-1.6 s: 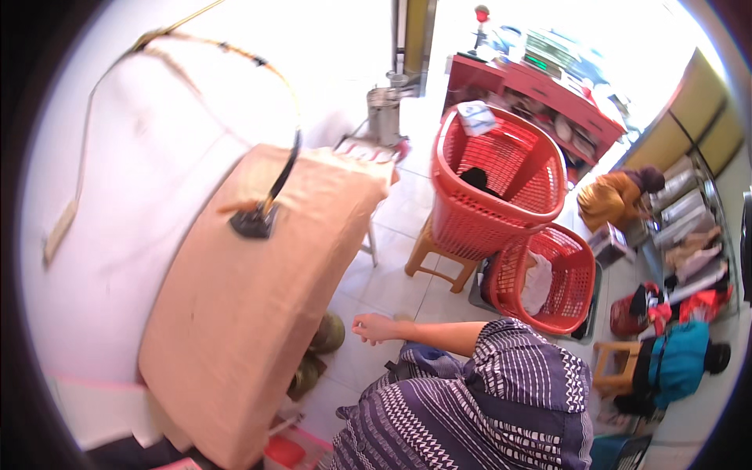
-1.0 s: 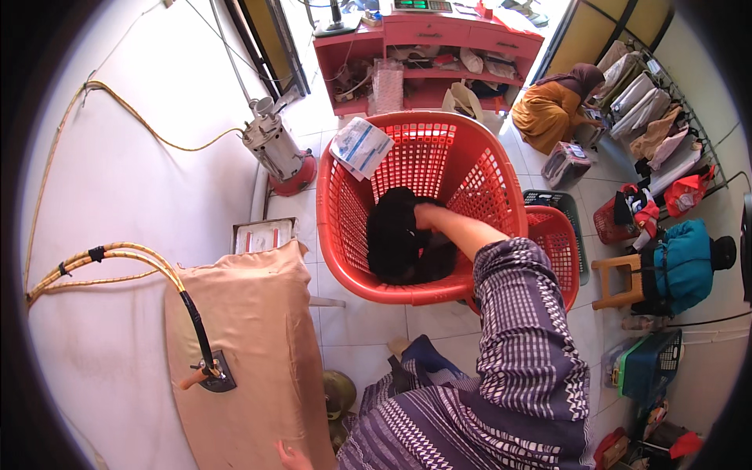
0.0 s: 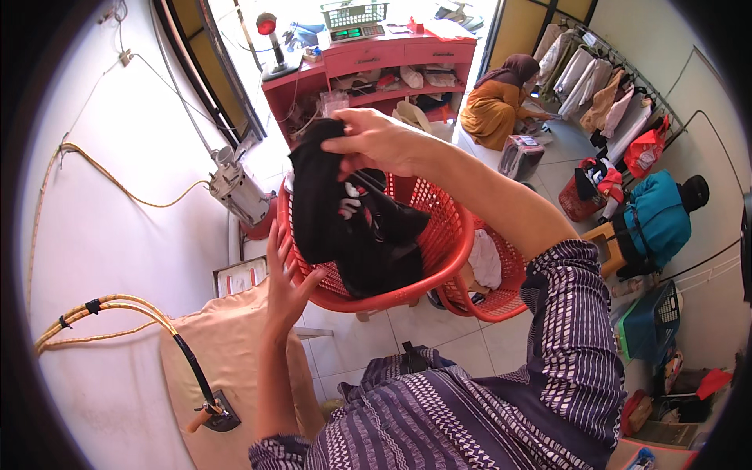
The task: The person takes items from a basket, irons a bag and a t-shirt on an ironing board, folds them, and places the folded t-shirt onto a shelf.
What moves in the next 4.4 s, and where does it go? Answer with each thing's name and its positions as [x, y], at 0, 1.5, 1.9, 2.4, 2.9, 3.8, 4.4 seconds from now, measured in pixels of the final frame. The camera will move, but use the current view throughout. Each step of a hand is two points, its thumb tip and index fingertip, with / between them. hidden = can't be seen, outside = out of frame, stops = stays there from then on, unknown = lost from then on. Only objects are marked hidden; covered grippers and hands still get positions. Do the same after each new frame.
black printed t-shirt: [335, 206] [223, 381] [230, 401] outside hidden hidden hidden
dark brown fabric bag: [385, 270] [404, 248] [434, 212] [220, 391] outside outside outside
left hand: [312, 259]/[285, 228] [183, 411]/[187, 408] [199, 449]/[198, 442] unknown
right hand: [321, 151]/[316, 143] [386, 225]/[388, 224] [422, 167]/[410, 165] [213, 391]/[203, 385] outside [202, 467]/[209, 469] [166, 450]/[168, 459]

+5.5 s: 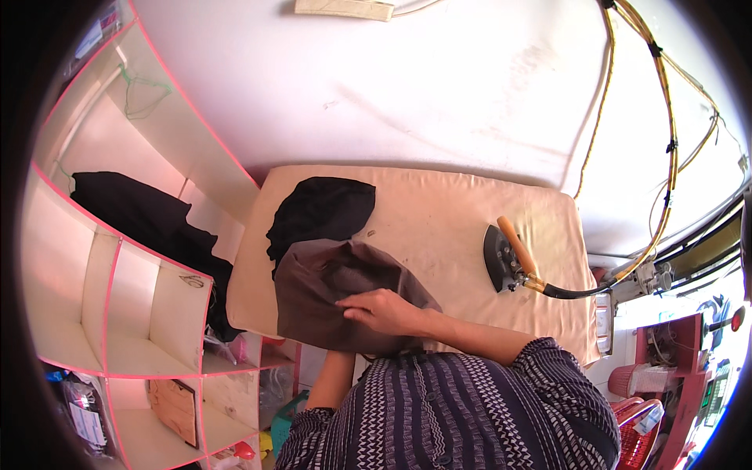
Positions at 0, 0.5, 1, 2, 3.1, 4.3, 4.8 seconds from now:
dark brown fabric bag: [347, 294] [357, 276] [334, 307] [295, 294] [357, 284] [393, 291] [395, 288]
left hand: [357, 300]/[358, 286] [333, 258]/[334, 242] [314, 283]/[317, 265] [261, 248]/[268, 229] [287, 301]/[307, 291] [321, 305]/[310, 301] [337, 212]/[333, 215]
right hand: [352, 312]/[348, 303] [400, 242]/[403, 223] [387, 253]/[383, 236] [437, 276]/[405, 262] [399, 199]/[401, 201] [425, 247]/[435, 224] [437, 215]/[444, 211]

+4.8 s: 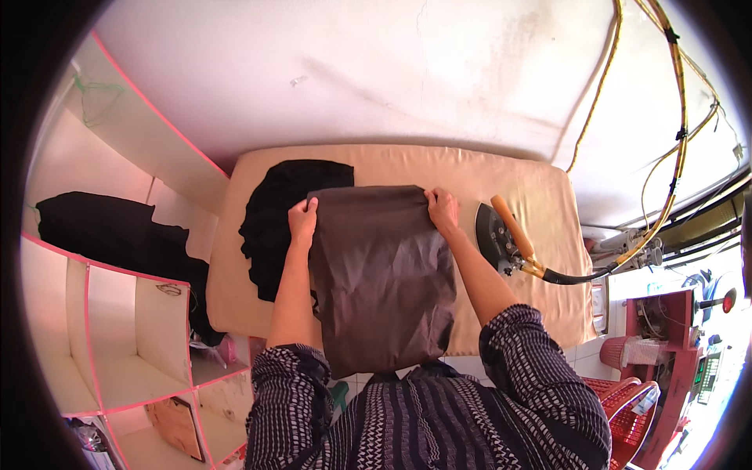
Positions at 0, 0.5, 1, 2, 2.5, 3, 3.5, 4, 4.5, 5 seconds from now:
dark brown fabric bag: [382, 276] [387, 278] [391, 280] [381, 284] [390, 289] [386, 284] [378, 277] [348, 325] [237, 417] [149, 344]
left hand: [314, 198]/[310, 201] [331, 305]/[344, 286] [338, 343]/[351, 324] [330, 308]/[325, 315] [341, 336]/[333, 324] [319, 279]/[318, 286] [325, 272]/[310, 277] [356, 333]/[356, 332] [258, 409]/[254, 399] [157, 350]/[151, 347]
right hand: [424, 194]/[431, 189] [447, 288]/[434, 267] [458, 320]/[438, 307] [438, 321]/[418, 301] [451, 313]/[441, 305] [444, 259]/[443, 242] [393, 273]/[389, 245] [384, 300]/[379, 290] [269, 391]/[259, 376] [229, 338]/[228, 322]

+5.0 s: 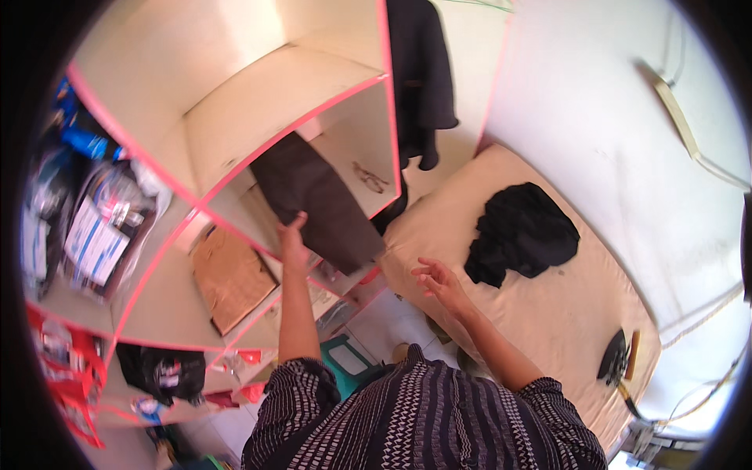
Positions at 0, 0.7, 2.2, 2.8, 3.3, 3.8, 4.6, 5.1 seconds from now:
black printed t-shirt: [523, 233] [523, 233] [536, 322] [627, 229] [648, 188] [582, 212] [618, 207] [650, 201]
dark brown fabric bag: [315, 202] [281, 202] [275, 189] stops
left hand: [307, 213]/[295, 203] [311, 202]/[297, 192] [538, 276]/[525, 259] [619, 69]/[611, 61] outside unknown
right hand: [422, 276]/[421, 261] [494, 335]/[490, 330] [576, 347]/[597, 348] [726, 279]/[725, 270] unknown

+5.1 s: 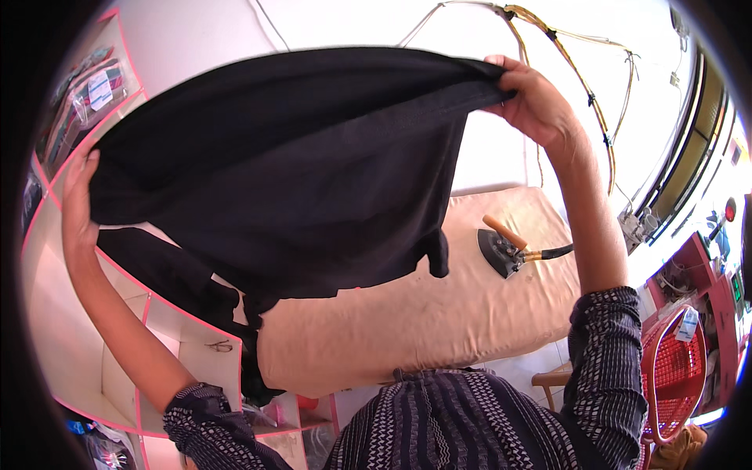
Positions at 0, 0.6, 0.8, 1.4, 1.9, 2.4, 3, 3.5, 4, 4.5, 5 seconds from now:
black printed t-shirt: [311, 176] [362, 119] [379, 176] [403, 302] [389, 304] [388, 297] [398, 290] [383, 296] stops
left hand: [93, 151]/[100, 139] [160, 120]/[163, 109] [200, 234]/[212, 232] [330, 383]/[334, 381] [309, 360]/[304, 362] [419, 294]/[418, 288] [413, 241]/[415, 238] [376, 240]/[374, 231] [437, 302]/[444, 287] [459, 277]/[458, 263] [412, 240]/[411, 237]
right hand: [496, 81]/[476, 63] [493, 3]/outside [522, 118]/[505, 101] [498, 350]/[493, 342] [458, 343]/[449, 329] [456, 263]/[462, 265] [476, 268]/[482, 271] [469, 244]/[473, 246] [460, 267]/[466, 269] [467, 221]/[475, 206] [496, 242]/[506, 233]

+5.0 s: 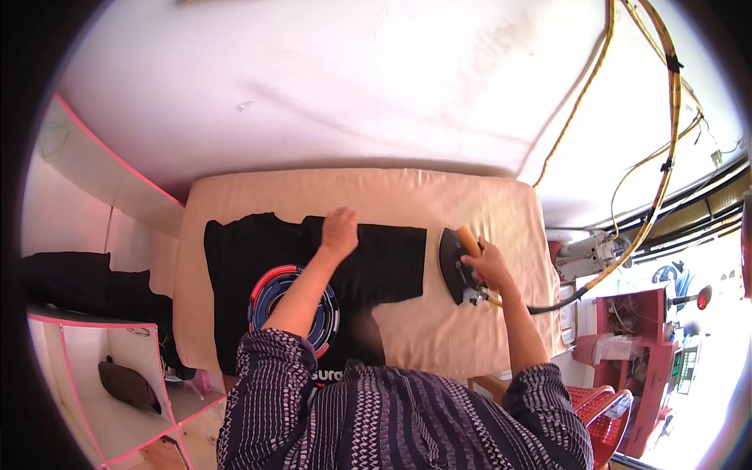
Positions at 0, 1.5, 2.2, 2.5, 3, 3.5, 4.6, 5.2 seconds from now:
black printed t-shirt: [300, 294] [300, 294] [304, 297] [283, 283] [300, 305] [304, 310] stops
steam iron with wooden handle: [462, 264] [373, 248] [468, 268] [484, 279] [484, 279] [481, 273] [420, 288] [425, 298]
left hand: [355, 223]/[355, 219] [319, 227]/[316, 229] [338, 246]/[333, 239] [230, 206]/[222, 198] [344, 351]/[344, 345] [380, 360]/[381, 352] [382, 373]/[381, 369] [339, 331]/[347, 322]
right hand: [462, 261]/[477, 245] [376, 242]/[386, 234] [445, 242]/[458, 229] [365, 187]/[364, 186] [451, 263]/[441, 253] [470, 252]/[482, 237] [421, 278]/[425, 267] [431, 290]/[431, 278]

